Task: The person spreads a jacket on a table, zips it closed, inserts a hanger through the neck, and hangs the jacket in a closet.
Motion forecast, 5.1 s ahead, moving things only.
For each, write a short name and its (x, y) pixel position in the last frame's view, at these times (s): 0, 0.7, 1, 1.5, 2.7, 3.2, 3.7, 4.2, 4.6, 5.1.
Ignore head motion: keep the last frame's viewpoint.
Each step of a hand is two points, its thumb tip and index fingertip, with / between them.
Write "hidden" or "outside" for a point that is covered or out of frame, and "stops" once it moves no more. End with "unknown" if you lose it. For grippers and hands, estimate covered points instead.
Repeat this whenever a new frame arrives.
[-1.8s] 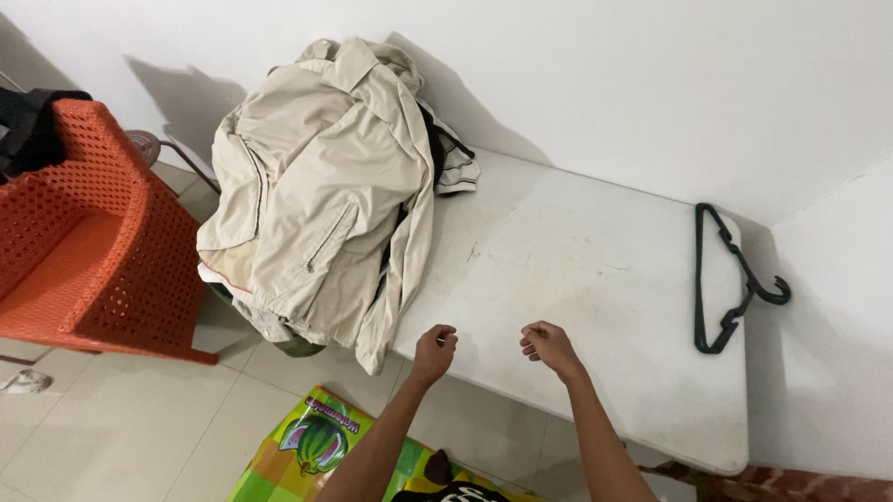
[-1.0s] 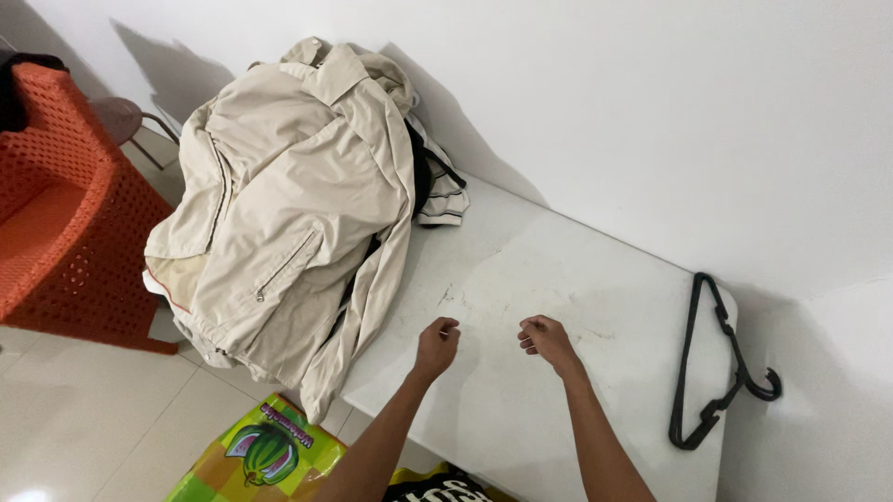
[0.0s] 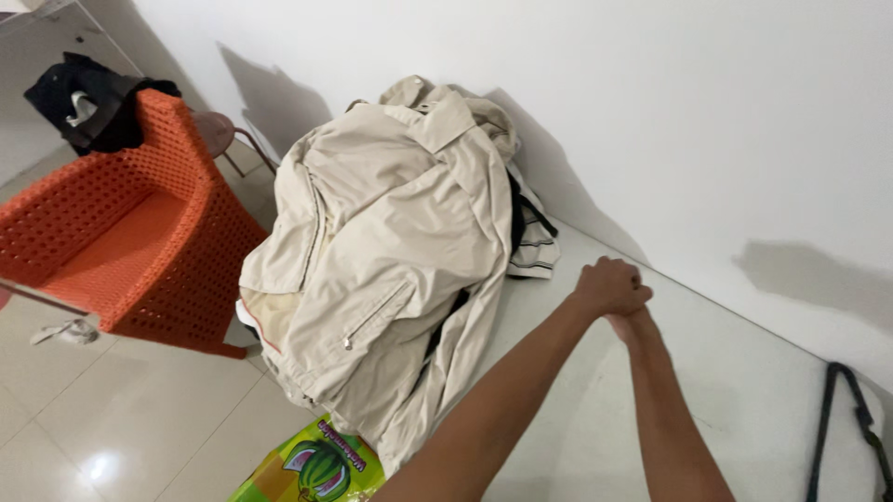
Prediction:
cream zip-up jacket: (380, 258) (380, 258) (380, 258) (397, 214) (406, 240) (445, 259) (492, 295) (599, 359) (628, 367) (611, 373)
left hand: (644, 294)/(633, 291) (554, 196)/(549, 200) (450, 182)/(447, 180) (468, 208)/(454, 192) (502, 250)/(495, 231) (569, 292)/(553, 259) (639, 343)/(623, 310) (639, 335)/(642, 316) (596, 307)/(567, 271) (617, 345)/(613, 337)
right hand: (594, 284)/(593, 278) (555, 212)/(554, 209) (496, 213)/(505, 208) (492, 239)/(511, 228) (530, 251)/(529, 249) (601, 292)/(598, 289) (683, 343)/(683, 336) (832, 396)/(834, 398) (787, 402)/(834, 398) (763, 366)/(768, 385)

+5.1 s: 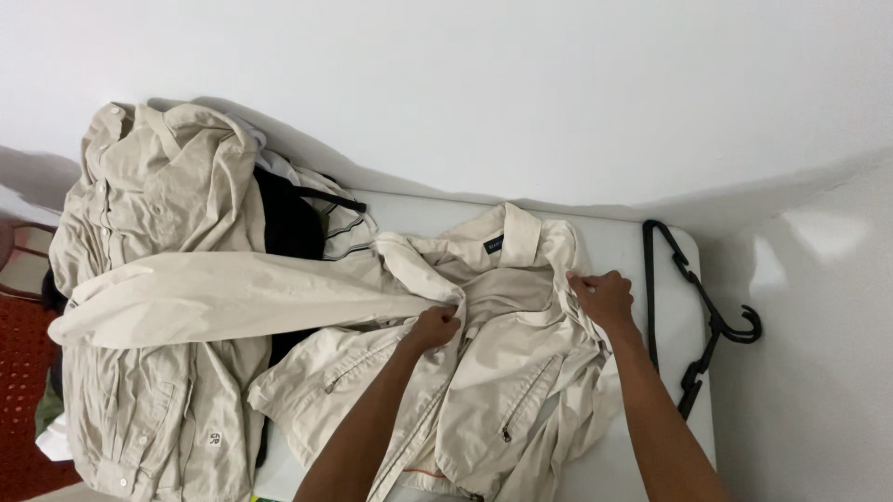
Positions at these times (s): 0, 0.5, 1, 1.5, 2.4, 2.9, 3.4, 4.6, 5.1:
cream zip-up jacket: (453, 356) (453, 353) (462, 347) (468, 358) (470, 335) (466, 344) (462, 362) (496, 416) (499, 443)
left hand: (455, 319)/(454, 308) (410, 254)/(392, 256) (423, 241)/(424, 223) (453, 259)/(435, 269) (429, 279)/(411, 250) (405, 297)/(397, 272) (333, 383)/(324, 358) outside outside
right hand: (569, 279)/(586, 287) (533, 263)/(580, 235) (589, 249)/(596, 244) (551, 266)/(581, 249) (527, 290)/(548, 259) (519, 307)/(536, 275) (463, 445)/(481, 409) outside outside

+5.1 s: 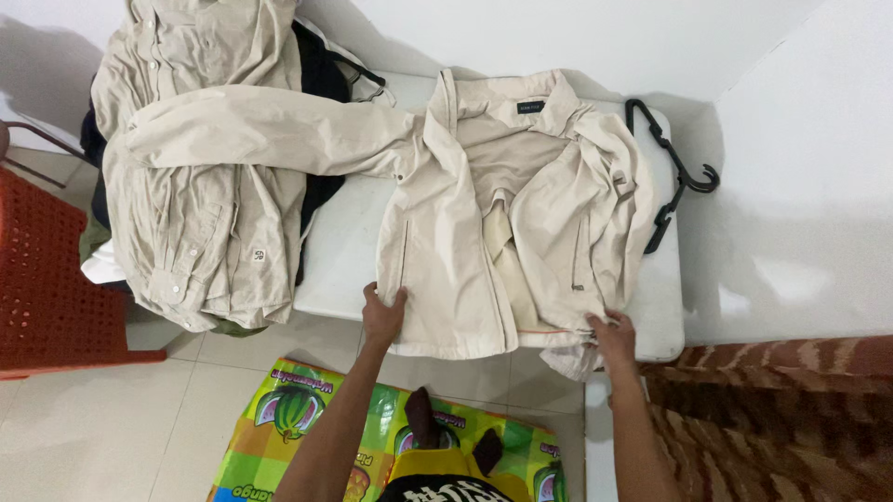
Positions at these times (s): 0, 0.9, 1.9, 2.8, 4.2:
cream zip-up jacket: (495, 216) (499, 216) (498, 218) (490, 203) (500, 182)
left hand: (404, 290)/(376, 287) (489, 336)/(492, 323) (525, 300)/(512, 300) (479, 283)/(478, 279) (519, 133)/(523, 126)
right hand: (590, 316)/(603, 312) (528, 312)/(532, 310) (567, 317)/(568, 313) (509, 304)/(514, 291) (531, 174)/(551, 145)

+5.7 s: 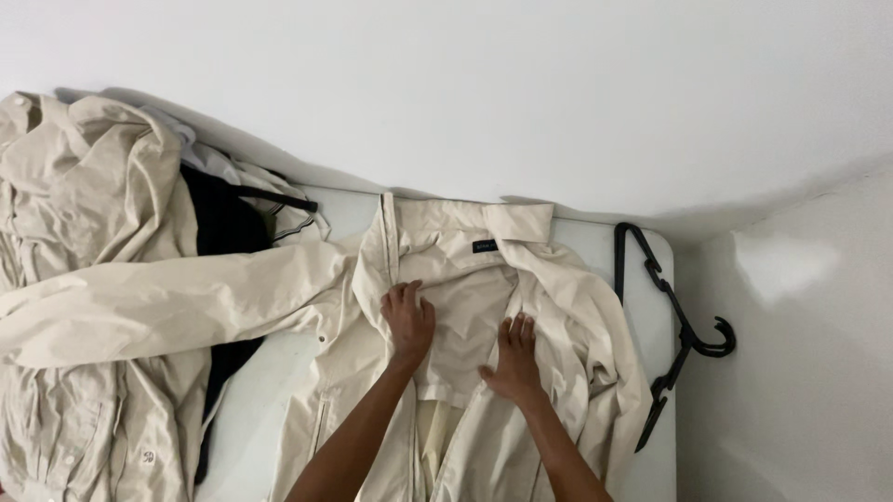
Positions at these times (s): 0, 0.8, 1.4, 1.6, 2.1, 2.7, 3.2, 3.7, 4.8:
cream zip-up jacket: (446, 376) (440, 403) (450, 365) (454, 358) (454, 353) (455, 350) (441, 350) (439, 340) (409, 347)
left hand: (426, 304)/(418, 285) (445, 364)/(436, 361) (447, 231)/(447, 212) (443, 223)/(448, 216) (463, 212)/(456, 186) (464, 224)/(476, 198) (360, 244)/(362, 241) (328, 226)/(319, 227) (174, 213)/(157, 186)
right hand: (482, 371)/(510, 321) (498, 374)/(492, 358) (502, 212)/(496, 195) (496, 218)/(499, 198) (499, 218)/(503, 192) (492, 222)/(496, 204) (427, 211)/(411, 198) (426, 205)/(421, 198) (366, 223)/(366, 202)

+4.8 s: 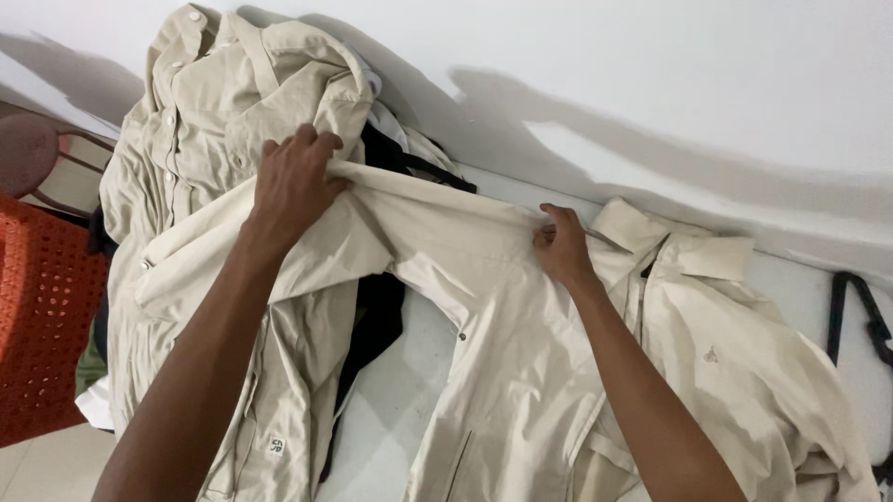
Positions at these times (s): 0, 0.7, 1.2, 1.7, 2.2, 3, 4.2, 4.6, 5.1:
cream zip-up jacket: (600, 418) (593, 421) (607, 411) (613, 358) (616, 352) (573, 422) (583, 404) (570, 407) (580, 415)
left hand: (345, 187)/(335, 152) (241, 196)/(222, 150) (297, 259)/(275, 229) (298, 321)/(293, 281) (224, 252)/(190, 200) outside outside outside outside
right hand: (538, 234)/(541, 208) (518, 316)/(537, 279) (446, 315)/(447, 272) (385, 244)/(370, 217) (427, 293)/(421, 254) outside outside outside outside

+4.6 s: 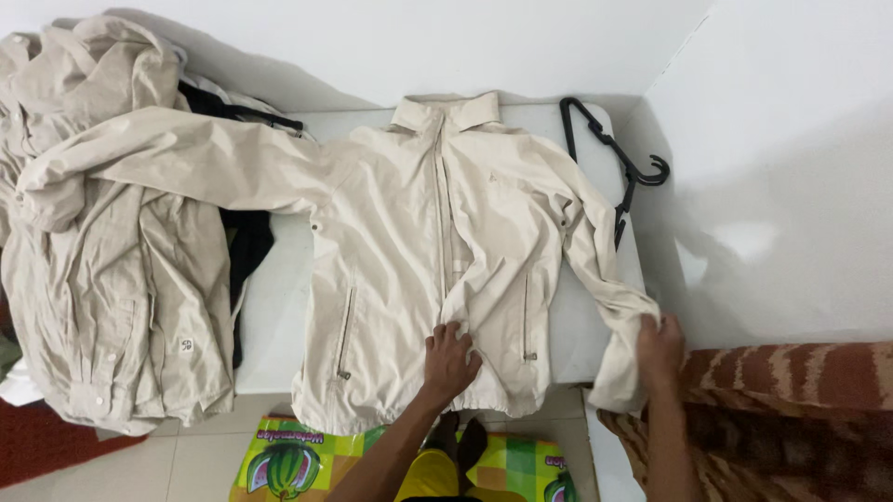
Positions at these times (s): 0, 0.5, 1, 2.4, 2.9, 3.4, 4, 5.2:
cream zip-up jacket: (435, 265) (438, 261) (435, 260) (444, 253) (449, 250) (451, 264) stops
left hand: (474, 357)/(467, 343) (478, 305)/(479, 283) (481, 268)/(478, 261) (419, 106)/(430, 81) (437, 87)/(436, 79) (431, 160)/(434, 141) (438, 264)/(431, 241) (450, 398)/(450, 385)
right hand: (644, 316)/(649, 319) (758, 190)/(763, 187) (679, 213)/(724, 202) (487, 88)/(485, 77) (472, 83)/(473, 73) (459, 194)/(458, 182) (471, 266)/(460, 234) (489, 371)/(500, 356)

